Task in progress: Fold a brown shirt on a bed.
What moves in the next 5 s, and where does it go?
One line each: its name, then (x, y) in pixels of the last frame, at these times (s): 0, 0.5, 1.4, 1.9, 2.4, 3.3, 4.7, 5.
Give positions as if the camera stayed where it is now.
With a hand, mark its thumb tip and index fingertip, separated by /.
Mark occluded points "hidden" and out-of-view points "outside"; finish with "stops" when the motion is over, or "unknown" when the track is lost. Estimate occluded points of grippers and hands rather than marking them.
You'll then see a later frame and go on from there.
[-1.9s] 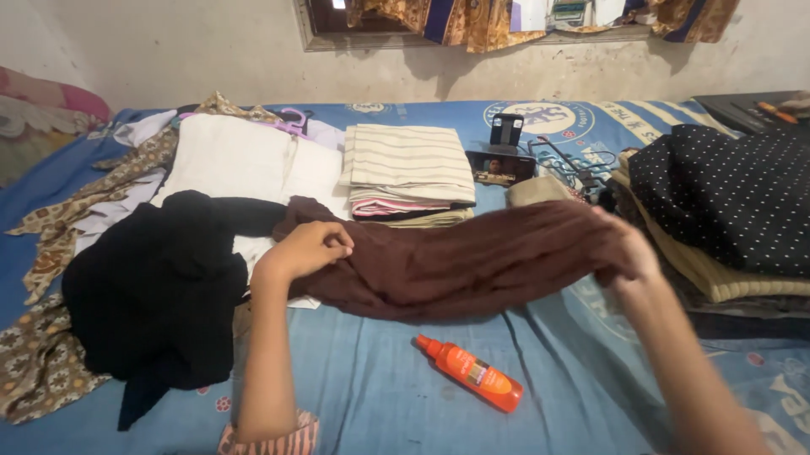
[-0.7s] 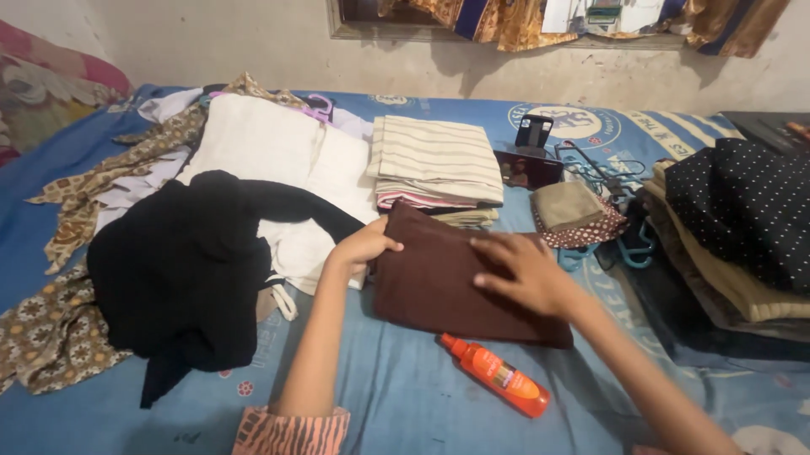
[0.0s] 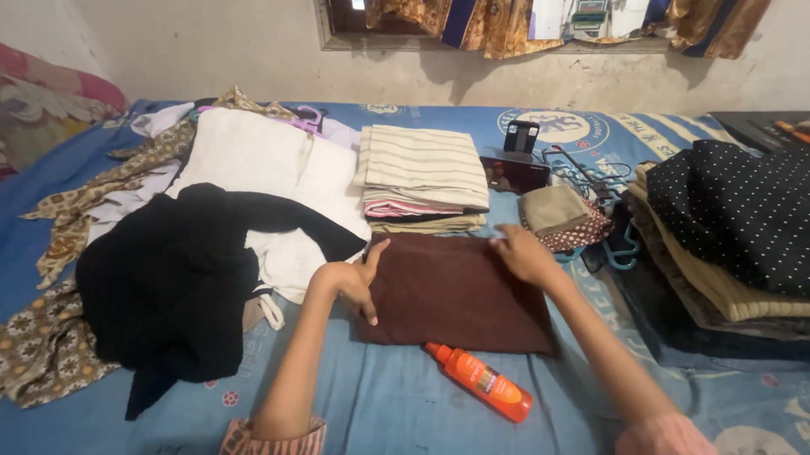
brown shirt: (453, 293) (460, 296) (469, 291) (472, 298) (471, 289) (465, 284) stops
left hand: (373, 321)/(378, 237) (381, 321)/(385, 236) (415, 251)/(397, 234) (418, 265)/(405, 264) (418, 260)/(421, 238) (379, 244)/(383, 248) (406, 235)/(402, 236) (390, 221)/(394, 244)
right hand: (490, 244)/(495, 233) (504, 239)/(513, 230) (524, 274)/(541, 249) (544, 260)/(546, 277) (538, 258)/(527, 253) (571, 253)/(547, 239) (530, 260)/(526, 244) (470, 324)/(459, 274)

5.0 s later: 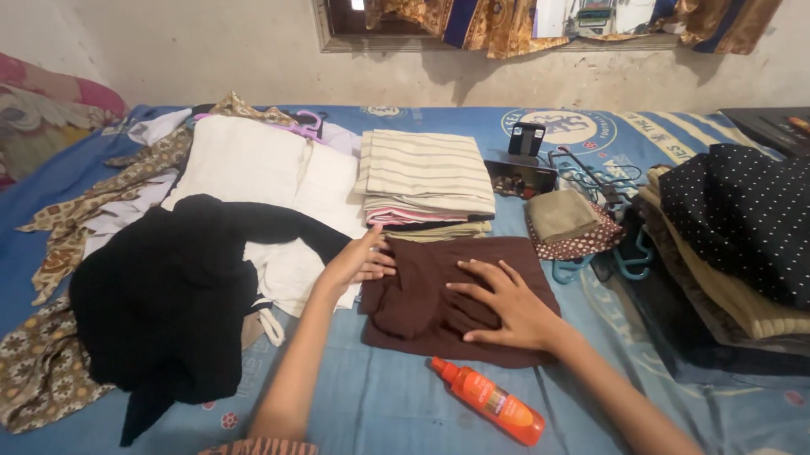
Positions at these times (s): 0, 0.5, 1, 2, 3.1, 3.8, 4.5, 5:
left hand: (381, 227)/(386, 250) (385, 328)/(381, 321) (411, 246)/(393, 239) (402, 238)/(390, 235) (432, 344)/(419, 316) (415, 314)/(418, 313) (382, 307)/(366, 291) (391, 319)/(386, 302)
right hand: (465, 338)/(452, 285) (467, 335)/(466, 318) (427, 251)/(433, 236) (427, 249)/(429, 253) (451, 342)/(467, 324) (516, 336)/(508, 332) (510, 327)/(509, 321) (436, 325)/(444, 307)

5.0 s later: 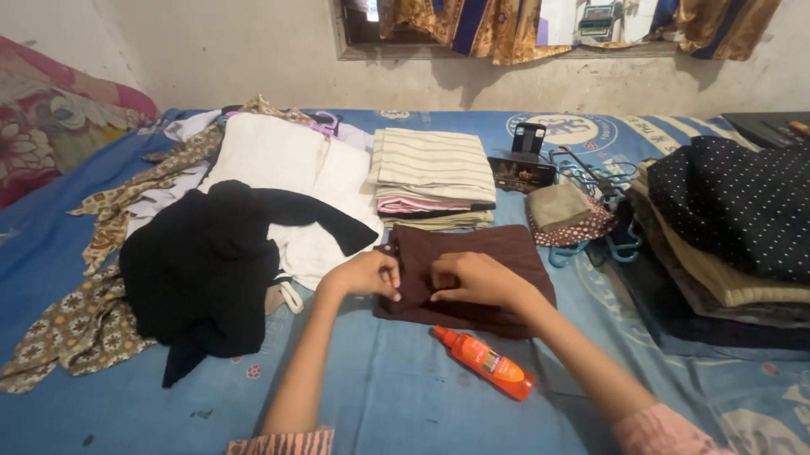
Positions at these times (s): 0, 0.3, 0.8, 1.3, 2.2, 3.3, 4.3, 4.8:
orange spray bottle: (487, 363) (487, 363) (487, 363) (487, 363) (487, 363) (485, 357) (599, 239) (570, 238)
left hand: (396, 300)/(392, 286) (412, 271)/(404, 260) (393, 287)/(412, 270) (381, 262)/(394, 247) (379, 268)/(366, 259) (383, 247)/(395, 227) (368, 251)/(386, 225) (369, 251)/(387, 225)
right hand: (435, 300)/(444, 286) (424, 297)/(436, 278) (407, 297)/(427, 279) (419, 289)/(417, 273) (436, 267)/(431, 236) (466, 364)/(461, 327) (575, 237)/(567, 198) (541, 242)/(530, 201)

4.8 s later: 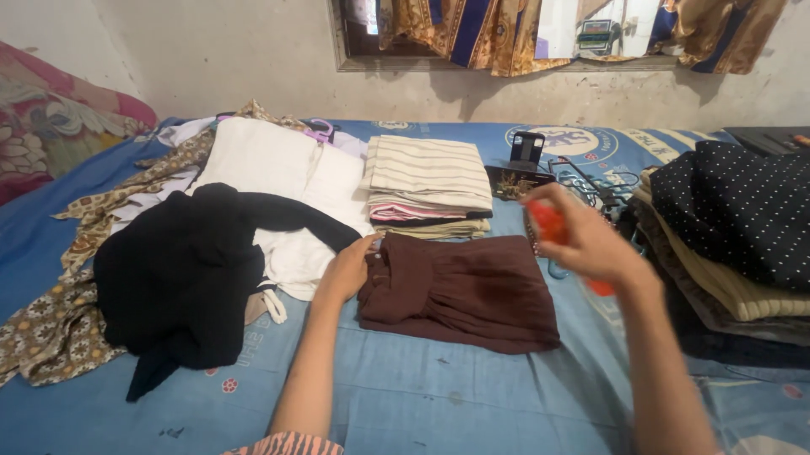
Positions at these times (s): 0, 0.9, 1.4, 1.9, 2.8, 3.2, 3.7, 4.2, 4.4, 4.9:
brown shirt: (458, 291) (458, 291) (458, 290) (460, 285) (472, 324) (473, 328) (473, 322) (471, 322) (473, 323) (470, 316)
orange spray bottle: (570, 245) (616, 312) (633, 314) stops
left hand: (360, 260)/(379, 233) (387, 255)/(363, 274) (412, 282)/(386, 273) (405, 275)/(404, 241) (434, 223)/(436, 211) (423, 304)/(393, 311) (402, 367)/(381, 355) (405, 348)/(392, 347) (398, 368)/(388, 364) (375, 356)/(378, 363)
right hand: (539, 251)/(527, 207) (581, 281)/(583, 261) (469, 262)/(466, 242) (476, 263)/(485, 237) (529, 298)/(556, 318) (475, 269)/(484, 243) (457, 281)/(456, 254) (463, 280)/(462, 257) (464, 280)/(462, 257) (487, 253)/(493, 235)

